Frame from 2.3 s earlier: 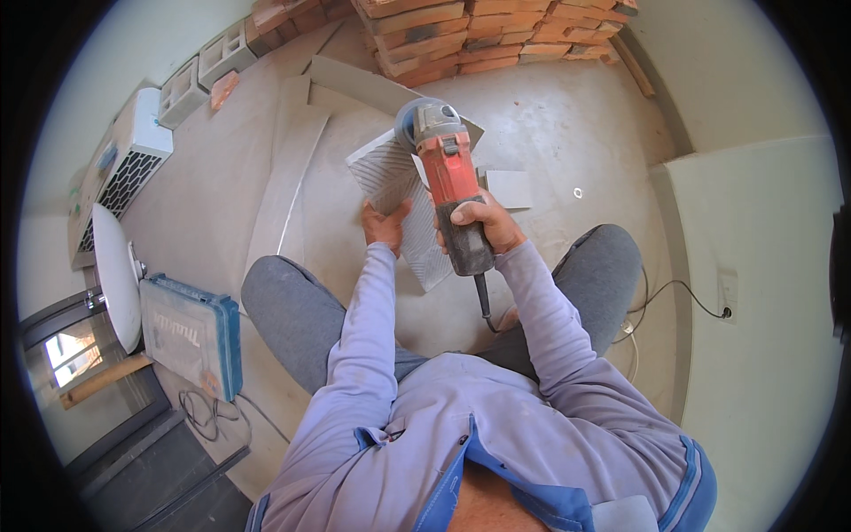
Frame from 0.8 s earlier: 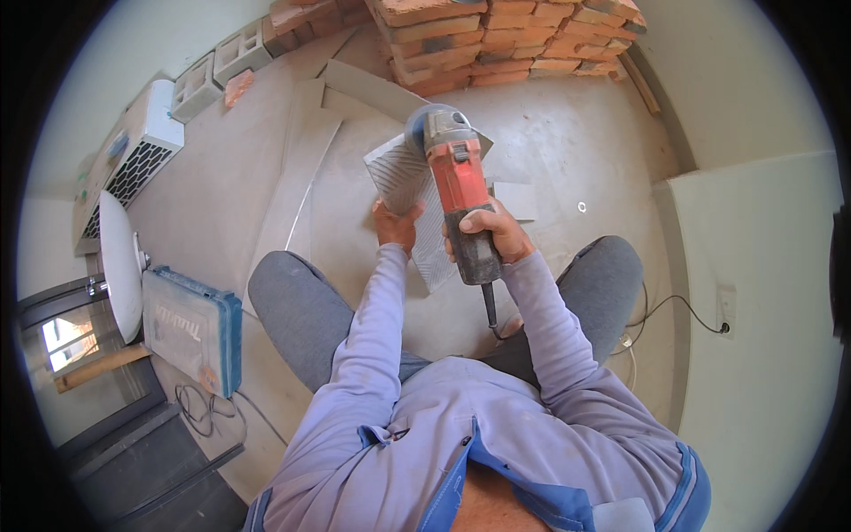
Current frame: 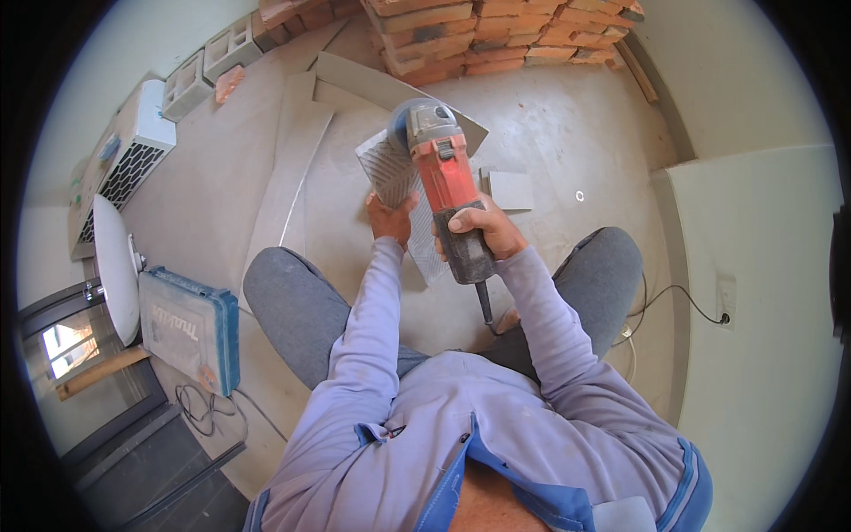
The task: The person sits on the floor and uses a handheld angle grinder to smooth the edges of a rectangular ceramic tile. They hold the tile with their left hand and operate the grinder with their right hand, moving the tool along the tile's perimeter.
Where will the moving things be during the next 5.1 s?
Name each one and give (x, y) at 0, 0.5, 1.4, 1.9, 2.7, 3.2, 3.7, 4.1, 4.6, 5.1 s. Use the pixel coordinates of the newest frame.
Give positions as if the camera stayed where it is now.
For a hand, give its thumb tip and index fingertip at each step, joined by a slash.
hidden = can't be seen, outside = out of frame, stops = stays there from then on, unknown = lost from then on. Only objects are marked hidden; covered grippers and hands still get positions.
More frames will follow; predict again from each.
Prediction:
red angle grinder: (449, 188) (533, 161) (569, 167) (469, 181) (455, 186) (456, 183) (450, 187) (453, 184) (447, 190) (444, 194)
rectangular ceramic tile with ribbed back: (403, 203) (416, 206) (448, 214) (395, 194) (392, 198) (395, 197) (396, 198) stops
left hand: (415, 196)/(401, 182) (428, 225)/(418, 212) (445, 232)/(440, 212) (404, 200)/(392, 191) (400, 198)/(391, 187) (404, 198)/(393, 187) (403, 196)/(393, 186) (404, 196)/(394, 186) stops
right hand: (457, 223)/(439, 213) (535, 188)/(510, 187) (576, 200)/(543, 195) (484, 222)/(454, 201) (468, 224)/(445, 210) (467, 225)/(444, 208) (465, 227)/(443, 211) (463, 226)/(444, 209) (462, 234)/(439, 212) (458, 240)/(435, 219)

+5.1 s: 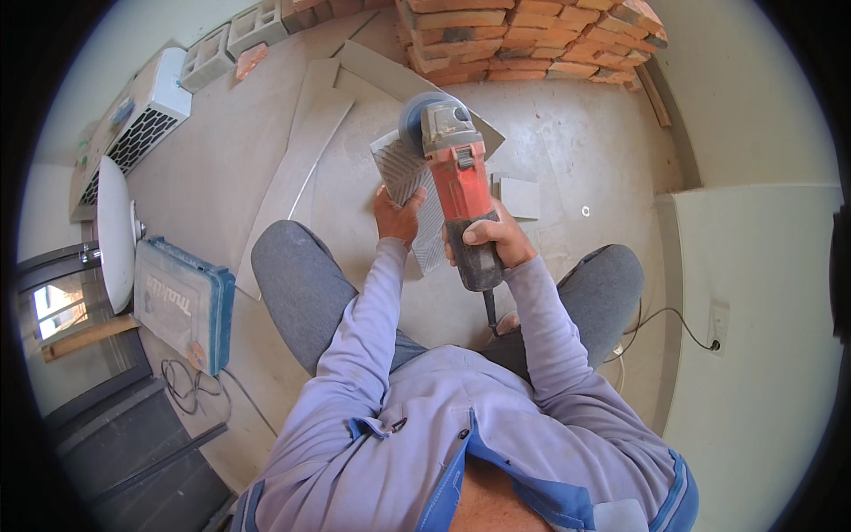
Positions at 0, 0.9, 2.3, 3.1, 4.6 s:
red angle grinder: (461, 192) (444, 200) stops
right hand: (472, 238)/(450, 215) (458, 247)/(438, 225) stops

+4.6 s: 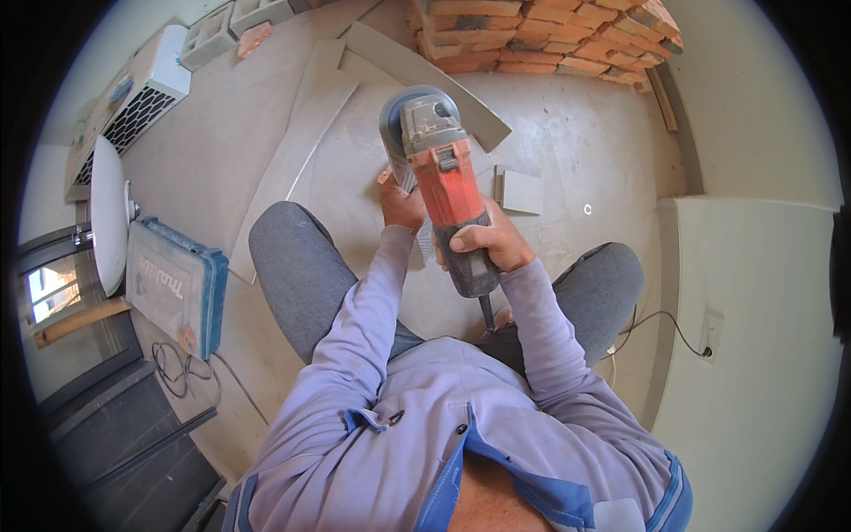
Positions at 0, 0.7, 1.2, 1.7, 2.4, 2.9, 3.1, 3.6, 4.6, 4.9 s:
red angle grinder: (449, 192) (467, 183) (467, 185) (523, 178) (601, 274) (603, 270) (631, 248) (597, 218) (561, 216) (561, 217)
rectangular ceramic tile with ribbed back: (408, 186) (415, 185) (413, 181) (432, 184) (479, 264) (475, 184) (495, 179) (487, 181) stops
left hand: (427, 177)/(420, 163) (424, 177)/(415, 165) (425, 180)/(416, 167) (440, 200)/(430, 191) (465, 264)/(482, 237) (483, 182)/(480, 172) (505, 167)/(499, 151) (501, 169)/(489, 150) (504, 180)/(494, 161) (504, 179)/(495, 158)
right hand: (460, 242)/(439, 217) (474, 232)/(453, 208) (478, 232)/(453, 208) (524, 212)/(503, 201) (582, 298)/(565, 286) (574, 310)/(564, 271) (601, 300)/(592, 248) (587, 258)/(574, 220) (554, 267)/(539, 222) (553, 266)/(540, 223)

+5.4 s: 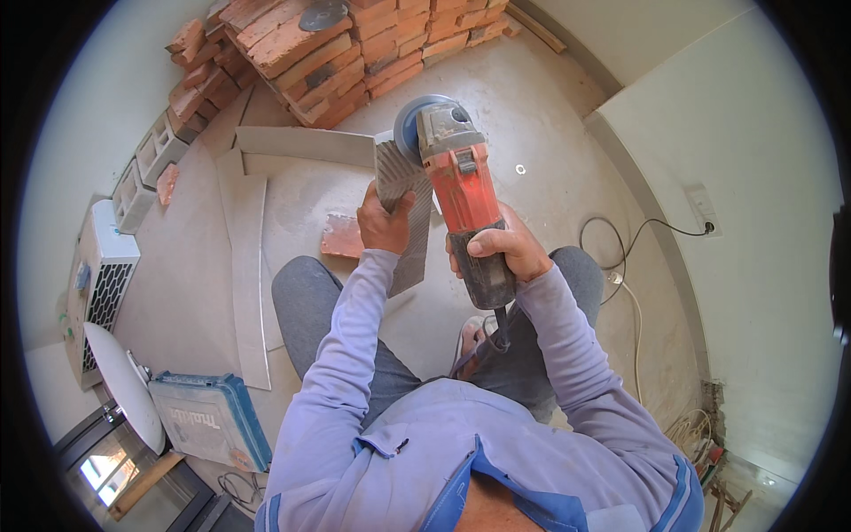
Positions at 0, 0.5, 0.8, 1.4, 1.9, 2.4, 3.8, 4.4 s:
red angle grinder: (465, 201) (470, 198) (475, 197) (474, 192) (451, 201) (472, 190) (469, 203) (439, 211)
rectangular ceramic tile with ribbed back: (404, 207) (400, 206) (393, 205) (384, 206) (386, 210) (377, 205) (377, 205) (377, 215)
left hand: (412, 193)/(394, 181) (407, 191)/(386, 183) (398, 193)/(377, 185) (387, 194)/(368, 186) (389, 197)/(370, 187) (380, 196)/(361, 187) (381, 204)/(362, 192) (382, 205)/(364, 194)
right hand: (477, 248)/(455, 215) (480, 244)/(459, 211) (484, 240)/(465, 212) (484, 236)/(461, 211) (460, 247)/(441, 217) (482, 231)/(463, 206) (490, 256)/(453, 225) (460, 265)/(433, 231)

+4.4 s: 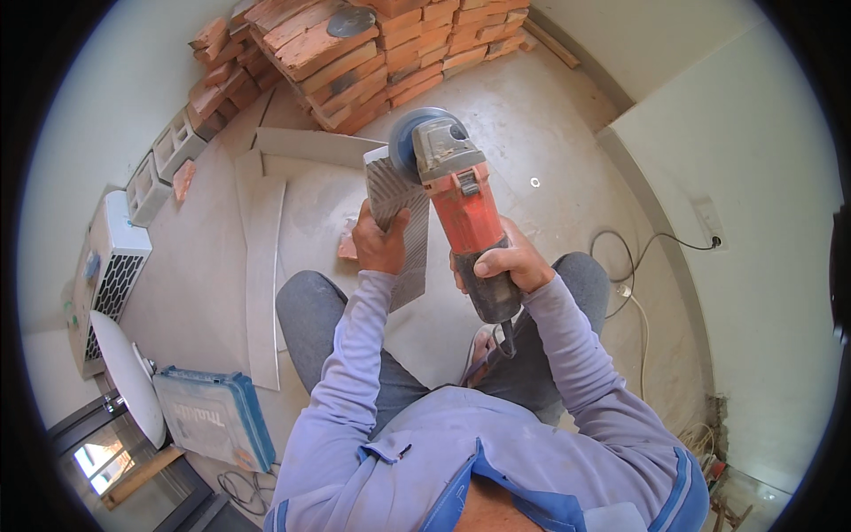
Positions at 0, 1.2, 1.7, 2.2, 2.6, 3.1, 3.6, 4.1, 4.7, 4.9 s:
red angle grinder: (465, 217) (450, 220) (448, 218) (449, 219) (455, 217) (465, 213) (524, 190) (486, 212) (446, 235) (440, 237)
rectangular ceramic tile with ribbed back: (400, 219) (397, 224) (397, 226) (400, 225) (396, 224) (392, 222) (385, 219) (372, 213) (390, 237) (388, 237)
left hand: (405, 210)/(388, 199) (405, 211)/(388, 201) (403, 211)/(388, 200) (405, 213)/(390, 203) (402, 213)/(387, 202) (397, 213)/(376, 202) (384, 231)/(368, 219) (378, 222)/(365, 214) (396, 228)/(383, 213) (397, 227)/(384, 213)
right hand: (485, 268)/(458, 236) (471, 270)/(444, 242) (467, 270)/(443, 241) (469, 271)/(442, 247) (473, 268)/(447, 243) (480, 258)/(456, 230) (533, 226)/(509, 207) (504, 271)/(469, 232) (471, 294)/(439, 264) (465, 295)/(436, 263)

